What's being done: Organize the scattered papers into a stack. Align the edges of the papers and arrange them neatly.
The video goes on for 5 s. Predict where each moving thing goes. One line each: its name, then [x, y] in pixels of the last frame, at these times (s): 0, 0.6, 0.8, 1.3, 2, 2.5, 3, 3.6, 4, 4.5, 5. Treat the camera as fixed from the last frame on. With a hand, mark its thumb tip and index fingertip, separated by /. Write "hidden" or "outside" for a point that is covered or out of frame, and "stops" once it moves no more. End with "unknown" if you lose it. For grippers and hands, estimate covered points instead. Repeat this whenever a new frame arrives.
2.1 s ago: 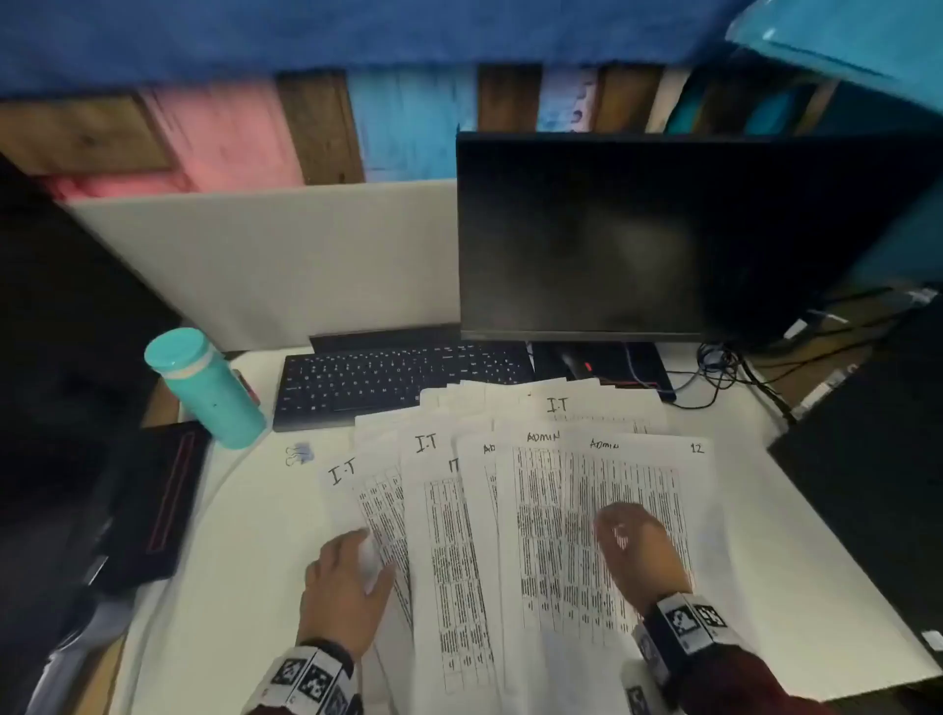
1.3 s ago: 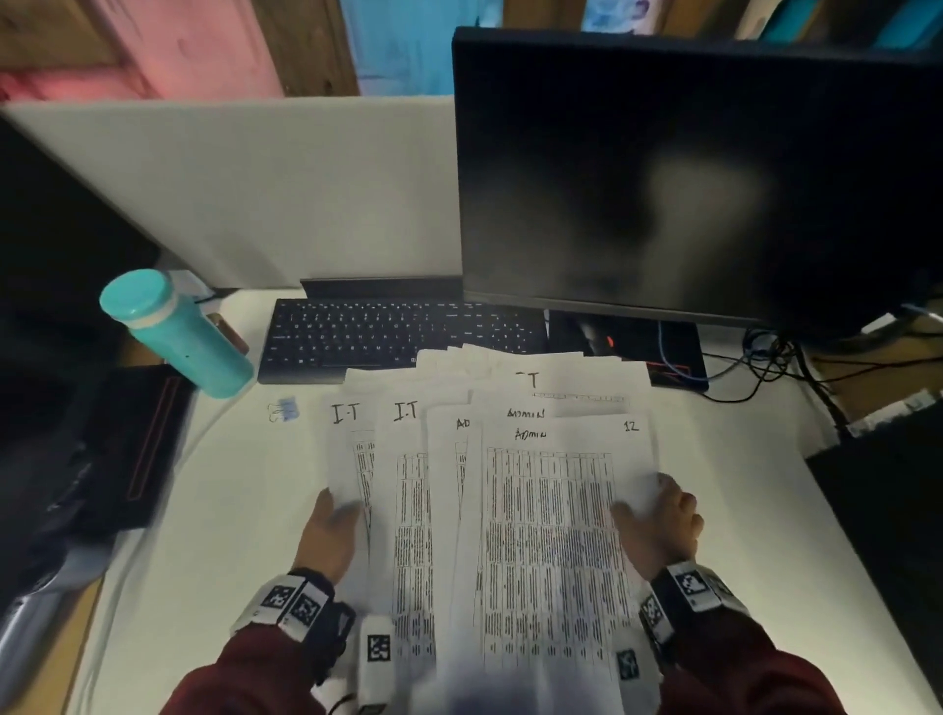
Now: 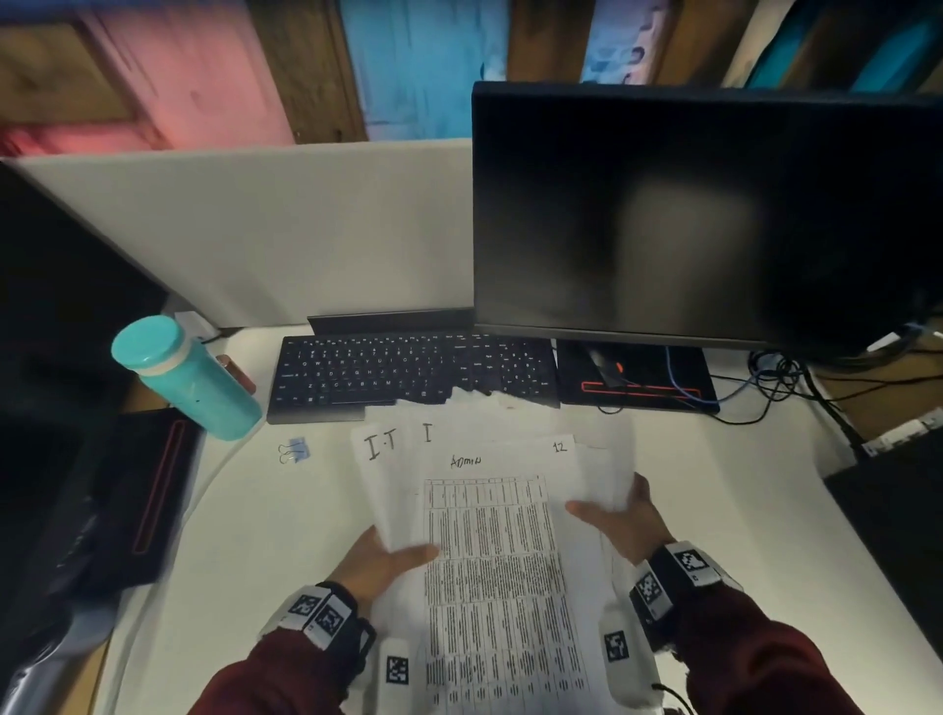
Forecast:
stack of printed white papers: [497, 572] [483, 515] [492, 412] [500, 452] [496, 437] [500, 466] [497, 468] [496, 467] [503, 476] [501, 470] [500, 459]
left hand: [446, 541]/[385, 524] [422, 504]/[402, 460] [402, 421]/[376, 372] [445, 461]/[430, 406] [446, 433]/[427, 380] [443, 453]/[429, 415] [414, 408]/[410, 379] [381, 323]/[353, 330] [376, 313]/[346, 321] [360, 316]/[343, 308] [400, 403]/[396, 369]
right hand: [574, 511]/[620, 482] [558, 482]/[566, 465] [603, 402]/[612, 367] [582, 445]/[584, 398] [562, 423]/[575, 385] [672, 346]/[610, 365] [687, 332]/[638, 371] [588, 392]/[601, 370] [642, 341]/[618, 379] [664, 330]/[642, 365] [695, 316]/[651, 361]

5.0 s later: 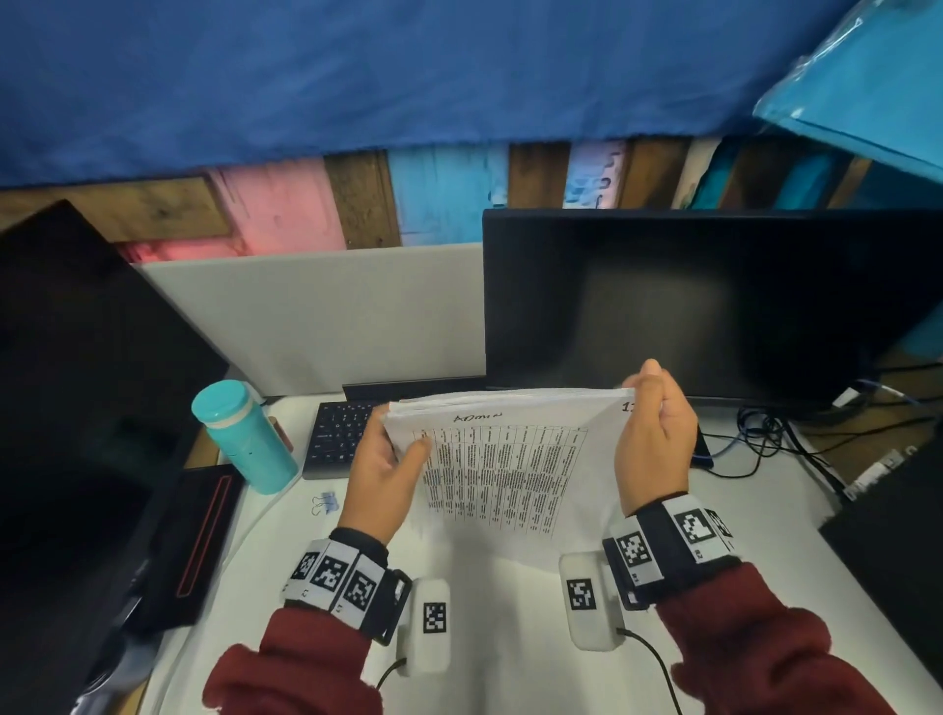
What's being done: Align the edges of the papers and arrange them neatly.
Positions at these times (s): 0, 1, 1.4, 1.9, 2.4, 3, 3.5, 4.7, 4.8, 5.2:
stack of printed white papers: [508, 481] [506, 481] [510, 477] [506, 484] [529, 470] [495, 508] [503, 479] [516, 497] stops
left hand: [428, 439]/[426, 410] [438, 468]/[433, 433] [470, 494]/[460, 462] [431, 385]/[426, 369] [452, 497]/[447, 479] [436, 471]/[437, 462] [402, 497]/[390, 476] [418, 522]/[413, 496] [418, 523]/[413, 497] [411, 521]/[408, 500]
right hand: [651, 363]/[621, 397] [559, 473]/[559, 444] [559, 475]/[565, 456] [549, 498]/[552, 473] [564, 490]/[568, 470] [577, 472]/[569, 453] [598, 486]/[593, 462] [637, 442]/[616, 451] [639, 431]/[621, 457] [642, 441]/[633, 437]

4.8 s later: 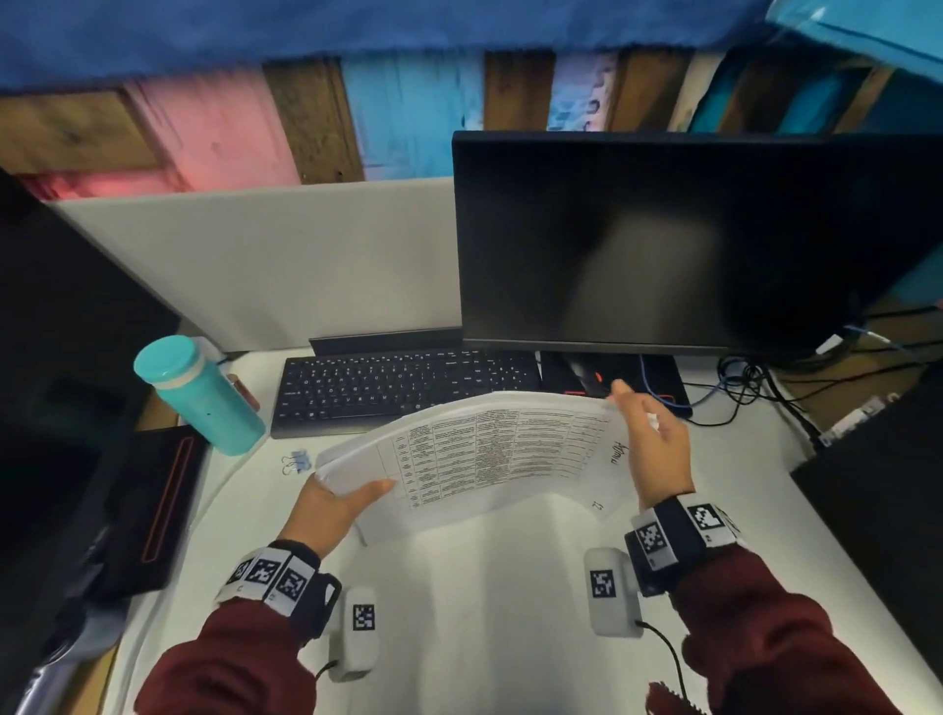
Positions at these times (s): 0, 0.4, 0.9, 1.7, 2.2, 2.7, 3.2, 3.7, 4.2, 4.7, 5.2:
stack of printed white papers: [489, 454] [491, 458] [491, 456] [495, 465] [496, 461] [493, 470] [492, 474] [476, 439] [473, 400] [448, 441] [462, 456]
left hand: [392, 483]/[385, 457] [384, 481]/[380, 460] [358, 409]/[336, 413] [374, 475]/[378, 453] [370, 472]/[383, 455] [363, 465]/[374, 461] [375, 492]/[370, 442] [354, 469]/[355, 440] [395, 492]/[396, 469] [377, 414]/[361, 368] [402, 439]/[403, 418]
right hand: [623, 384]/[603, 412] [625, 394]/[615, 390] [586, 446]/[590, 434] [611, 422]/[593, 430] [592, 439]/[601, 408] [576, 458]/[581, 448] [581, 465]/[579, 451] [607, 400]/[606, 383] [521, 409]/[516, 382] [506, 427]/[497, 401] [515, 435]/[509, 411]

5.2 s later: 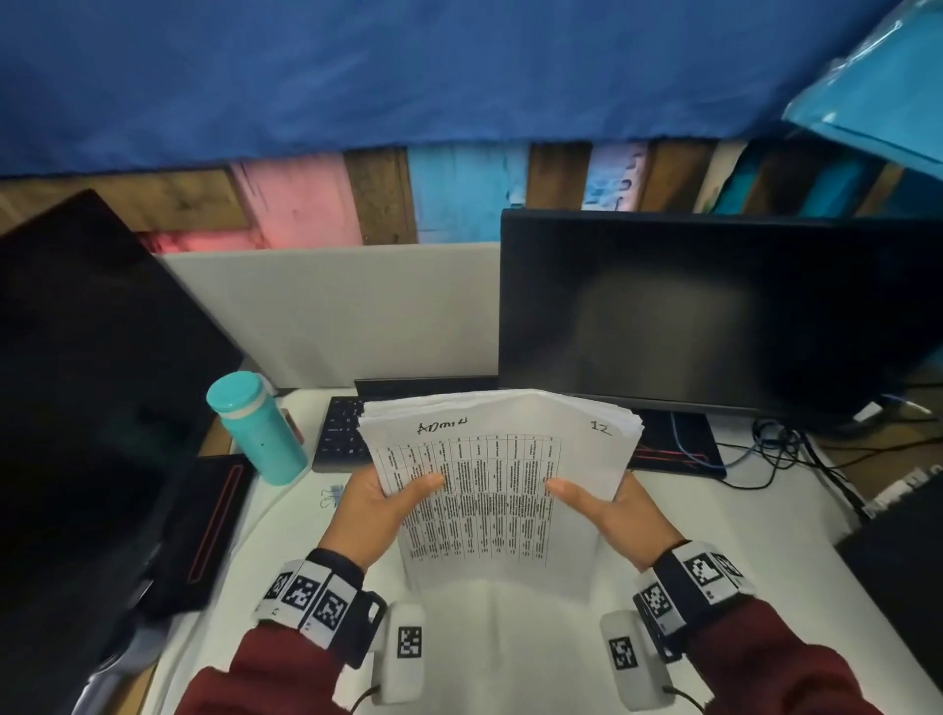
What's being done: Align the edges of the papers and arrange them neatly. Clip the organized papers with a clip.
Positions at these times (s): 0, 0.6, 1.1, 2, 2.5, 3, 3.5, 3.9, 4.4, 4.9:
stack of printed white papers: [497, 498] [483, 553] [481, 588] [497, 591] [518, 589] [534, 609] [542, 615] [539, 612] [537, 600] [539, 598]
small blue binder clip: [334, 495] [334, 495] [334, 495] [355, 483] [442, 463] [477, 475] [484, 482] [478, 485] [479, 474] [479, 478]
left hand: [441, 477]/[444, 458] [423, 470]/[422, 455] [405, 498]/[411, 486] [347, 486]/[348, 491] [438, 475]/[445, 450] [471, 474]/[477, 463] [479, 478]/[484, 466] [470, 480]/[479, 466] [471, 469]/[482, 460] [471, 471]/[486, 460]
right hand: [548, 481]/[542, 457] [538, 474]/[524, 460] [516, 514]/[503, 506] [522, 527]/[517, 523] [548, 515]/[544, 513] [555, 531]/[550, 524] [555, 537]/[552, 529] [562, 529]/[553, 520] [558, 524]/[552, 520] [558, 519]/[549, 510]

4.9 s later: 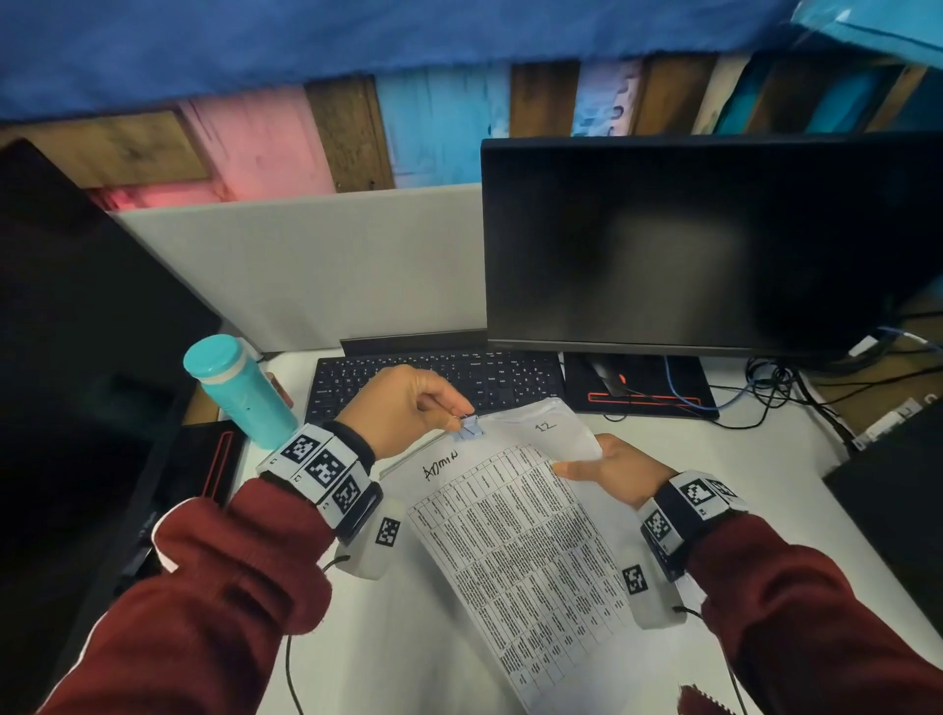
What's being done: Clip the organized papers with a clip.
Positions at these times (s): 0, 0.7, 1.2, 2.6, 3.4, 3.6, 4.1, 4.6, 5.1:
stack of printed white papers: [535, 543] [526, 547] [526, 551] [526, 554] [528, 548] [524, 543] [518, 549] [524, 550] [496, 575]
small blue binder clip: [469, 429] [469, 426] [458, 427] [458, 430] [457, 425] [456, 420] [457, 413] [468, 412] [439, 435]
left hand: [461, 423]/[476, 412] [461, 427]/[464, 409] [448, 428]/[441, 421] [455, 423]/[451, 418] [457, 408]/[450, 412] [454, 407]/[448, 409] [453, 398]/[454, 399] [478, 416]/[481, 396] [463, 455]/[481, 412]
right hand: [552, 467]/[543, 459] [550, 471]/[542, 463] [550, 473]/[539, 465] [543, 475]/[535, 471] [545, 465]/[534, 461] [545, 463]/[533, 455] [537, 464]/[527, 451] [549, 473]/[536, 464] [527, 502]/[516, 488]

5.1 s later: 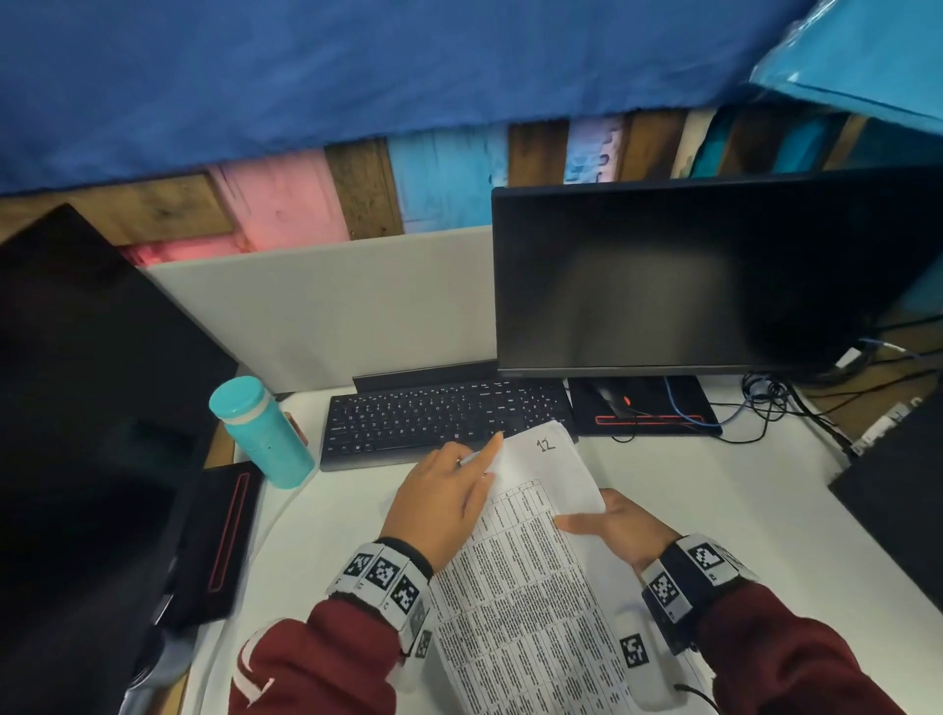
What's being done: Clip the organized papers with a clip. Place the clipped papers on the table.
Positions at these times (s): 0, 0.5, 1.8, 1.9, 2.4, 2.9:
stack of printed white papers: [528, 597] [504, 608] [640, 579] [665, 597] [775, 568] [770, 563]
small blue binder clip: [467, 458] [443, 478] [616, 459] [636, 483] [730, 454] [733, 448]
left hand: [489, 478]/[503, 436] [432, 430]/[461, 458] [594, 574]/[576, 554] [620, 585]/[586, 553] [731, 606]/[679, 527] [687, 585]/[673, 530]
right hand: [552, 521]/[540, 509] [529, 530]/[517, 526] [701, 581]/[719, 584] [754, 633]/[758, 615] [876, 606]/[858, 533] [852, 600]/[843, 534]

